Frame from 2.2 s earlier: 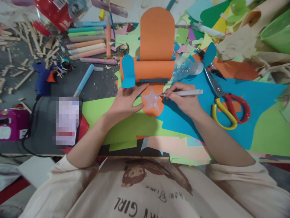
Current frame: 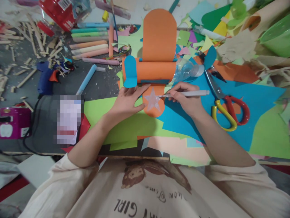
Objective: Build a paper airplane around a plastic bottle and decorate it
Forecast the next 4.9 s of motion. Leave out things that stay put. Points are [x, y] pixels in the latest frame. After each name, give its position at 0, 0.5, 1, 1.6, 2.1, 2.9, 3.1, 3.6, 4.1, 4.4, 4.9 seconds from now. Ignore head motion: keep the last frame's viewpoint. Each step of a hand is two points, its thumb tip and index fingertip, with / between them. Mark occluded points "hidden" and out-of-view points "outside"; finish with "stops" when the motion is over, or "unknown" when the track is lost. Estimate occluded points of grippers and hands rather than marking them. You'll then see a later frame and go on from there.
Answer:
orange and blue paper bottle airplane: [157, 71] [158, 71] [156, 66] [156, 59] [156, 74] [156, 76] [156, 76] [158, 77] [160, 83] stops
pale gray marker: [188, 94] [186, 95] [200, 96] [211, 75] [224, 78] [224, 78] [224, 78] [229, 80] [189, 78] [181, 83] [178, 84]
left hand: [145, 102]/[148, 86] [144, 103]/[148, 86] [142, 95]/[147, 84] [132, 86]/[126, 61] [139, 89]/[126, 64] [138, 90]/[127, 66] [139, 91]/[128, 67] [140, 92]/[130, 69] [145, 97]/[137, 76] stops
right hand: [168, 92]/[170, 96] [165, 95]/[166, 96] [190, 88]/[181, 81] [197, 78]/[219, 56] [205, 76]/[225, 60] [205, 77]/[224, 59] [205, 76]/[222, 59] [216, 74]/[228, 58] [161, 75]/[160, 76] [155, 85]/[158, 88] [154, 85]/[156, 88]

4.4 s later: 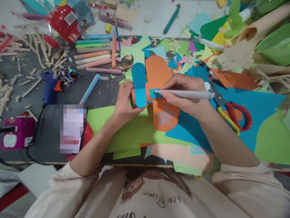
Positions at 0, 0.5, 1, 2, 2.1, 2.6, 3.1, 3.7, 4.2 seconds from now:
pale gray marker: [184, 94] [182, 95] [182, 96] [182, 96] [182, 96] [184, 95] [185, 94] [184, 95] [193, 88]
right hand: [159, 95]/[162, 98] [158, 95]/[159, 98] [158, 99]/[162, 103] [158, 98]/[160, 101] [157, 99]/[161, 102] [159, 96]/[163, 99] [159, 95]/[165, 100] [159, 95]/[165, 101] [167, 85]/[167, 89]

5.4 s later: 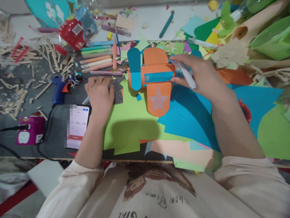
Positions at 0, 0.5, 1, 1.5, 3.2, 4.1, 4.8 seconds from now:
orange and blue paper bottle airplane: [159, 76] [158, 77] [159, 76] [159, 76] [159, 76] [160, 75] [162, 90]
pale gray marker: [186, 74] [199, 75] [168, 98] [167, 110] [106, 95] stops
translucent marker cap: hidden [126, 90] [141, 102] [149, 107] [125, 95] hidden hidden
peach marker: [97, 64] [97, 64] [97, 64] [97, 64] [167, 109] [179, 100] [203, 92]
left hand: [113, 87]/[115, 82] [129, 88]/[124, 84] [147, 104]/[142, 99] [154, 108]/[155, 106] [158, 114]/[160, 117] [138, 85]/[133, 65] [138, 89]/[138, 80]
right hand: [170, 81]/[167, 60] [186, 72]/[166, 70] [156, 94]/[155, 98] [164, 116]/[158, 107] [167, 109]/[158, 108] [187, 88]/[177, 99] [188, 85]/[183, 87]

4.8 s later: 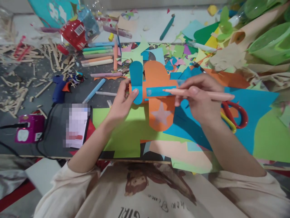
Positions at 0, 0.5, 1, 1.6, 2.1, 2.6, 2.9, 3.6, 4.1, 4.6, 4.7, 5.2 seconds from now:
orange and blue paper bottle airplane: [161, 91] [157, 93] [157, 92] [157, 92] [157, 92] [157, 92] [158, 92] [157, 93] [161, 74] [161, 64] stops
peach marker: [199, 94] [178, 92] [174, 97] [172, 98] [178, 97] [173, 98] [178, 97] [187, 86] [193, 70] [176, 96] [169, 101] [170, 100]
translucent marker cap: [110, 104] [110, 104] [110, 104] [110, 104] [110, 104] [110, 104] [110, 104] [111, 103] [112, 102] [143, 103] stops
left hand: [138, 90]/[138, 81] [136, 96]/[135, 82] [134, 94]/[135, 82] [134, 94]/[135, 82] [134, 94]/[135, 83] [134, 94]/[135, 82] [134, 94]/[135, 82] [122, 89]/[123, 81] [113, 104]/[109, 105] [141, 106]/[141, 107] [143, 108]/[145, 108] [143, 107]/[147, 106]
right hand: [186, 88]/[181, 90] [161, 91]/[161, 93] [158, 95]/[162, 100] [157, 97]/[162, 104] [159, 94]/[167, 102] [158, 96]/[161, 102] [159, 95]/[165, 102] [167, 90]/[163, 78] [175, 79]/[177, 60] [161, 93]/[159, 99] [158, 97]/[155, 103] [163, 92]/[156, 100]

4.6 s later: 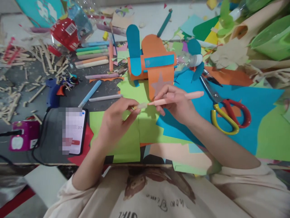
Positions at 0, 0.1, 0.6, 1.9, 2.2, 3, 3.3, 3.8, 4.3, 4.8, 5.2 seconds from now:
peach marker: [176, 99] [168, 104] [169, 103] [112, 85] stops
translucent marker cap: [141, 107] [144, 109] [143, 108] [102, 92] [102, 92] [102, 92] [102, 92] [102, 92] [102, 92] hidden hidden
light blue marker: [91, 94] [91, 94] [91, 94] [94, 90] [86, 75] [104, 98] stops
light green marker: [92, 53] [92, 53] [92, 53] [92, 53] [92, 53] hidden hidden [166, 122] [168, 121] [180, 100] [214, 71]
left hand: [140, 109]/[139, 110] [141, 111]/[144, 111] [141, 110]/[145, 109] [88, 96]/[88, 97] [84, 90]/[83, 85] [106, 53]/[99, 45] unknown
right hand: [160, 95]/[158, 102] [157, 99]/[154, 105] [162, 95]/[155, 103] [154, 119]/[141, 118] [154, 119]/[140, 118] [150, 121]/[140, 121] [151, 120]/[141, 125] [151, 123]/[145, 118] [151, 121]/[145, 120] [179, 89]/[166, 99] [211, 65]/[206, 55]

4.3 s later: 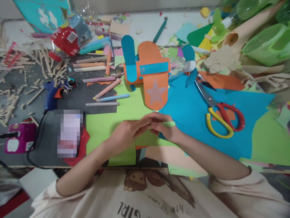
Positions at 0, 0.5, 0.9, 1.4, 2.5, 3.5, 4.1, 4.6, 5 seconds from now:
orange and blue paper bottle airplane: [154, 68] [154, 68] [153, 70] [156, 72] [153, 100] stops
light green marker: [162, 125] [173, 105] [205, 77] [194, 59] [209, 94] [165, 108] stops
left hand: [149, 127]/[152, 127] [118, 94]/[121, 85] [130, 87]/[125, 70] [133, 92]/[131, 74] [130, 103]/[128, 89] [131, 105]/[126, 91] stops
right hand: [146, 124]/[141, 123] [172, 94]/[161, 103] [201, 72]/[197, 62] [181, 65]/[173, 61] [183, 94]/[178, 94] [145, 105]/[149, 110] stops

